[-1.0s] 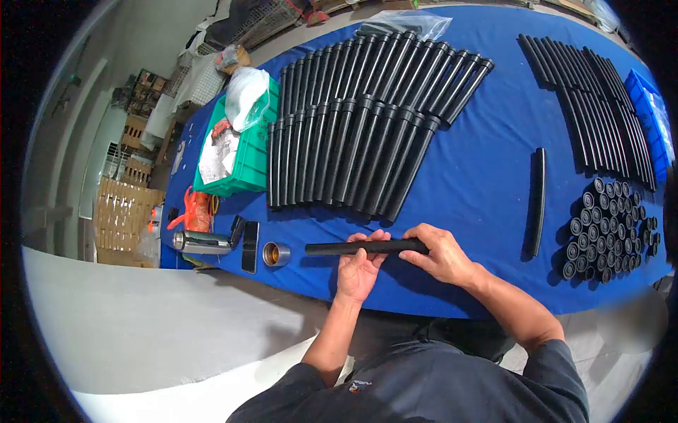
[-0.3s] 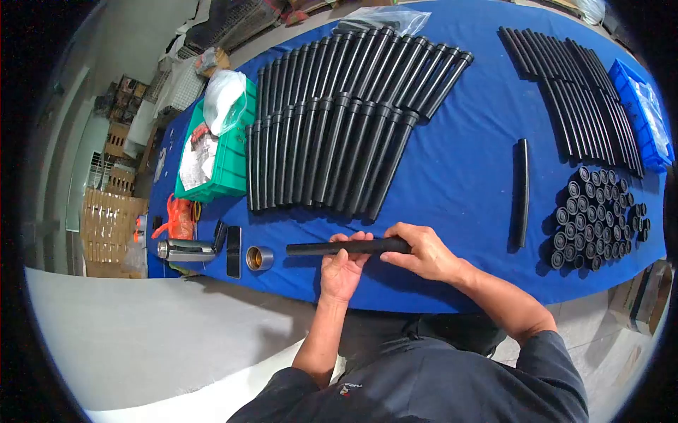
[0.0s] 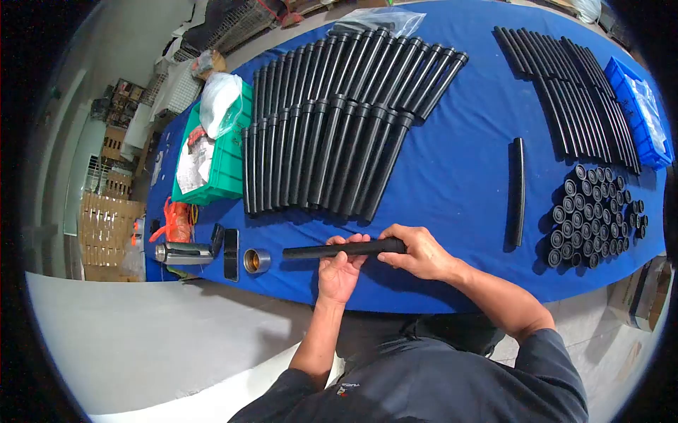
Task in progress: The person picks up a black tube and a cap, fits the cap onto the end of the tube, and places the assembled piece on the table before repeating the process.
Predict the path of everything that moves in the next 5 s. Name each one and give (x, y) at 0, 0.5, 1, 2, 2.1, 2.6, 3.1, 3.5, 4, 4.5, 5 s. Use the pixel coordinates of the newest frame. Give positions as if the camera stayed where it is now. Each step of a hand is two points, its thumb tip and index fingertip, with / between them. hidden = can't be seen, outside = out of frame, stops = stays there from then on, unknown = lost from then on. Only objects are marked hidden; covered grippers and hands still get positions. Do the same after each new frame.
right hand: (382, 257)/(383, 243) (380, 257)/(383, 236) (384, 257)/(389, 246) (382, 249)/(387, 228) (385, 250)/(390, 234) (383, 252)/(388, 234) (385, 252)/(390, 242) (383, 249)/(386, 228) (388, 253)/(392, 237) stops

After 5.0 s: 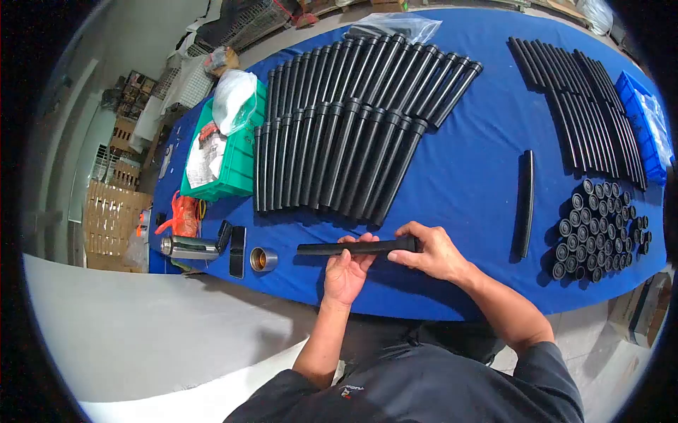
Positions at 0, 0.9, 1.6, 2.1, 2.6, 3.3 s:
black tube with end cap: (357, 247) (356, 248) (364, 245) (412, 240) (412, 236) (411, 264)
left hand: (344, 251)/(351, 238) (350, 255)/(350, 241) (338, 253)/(347, 237) (403, 285)/(397, 253) (407, 276)/(397, 248) (394, 287)/(414, 267)
right hand: (395, 257)/(401, 241) (394, 256)/(400, 243) (402, 243)/(403, 231) (427, 213)/(427, 199) (428, 215)/(425, 195) (431, 226)/(416, 192)

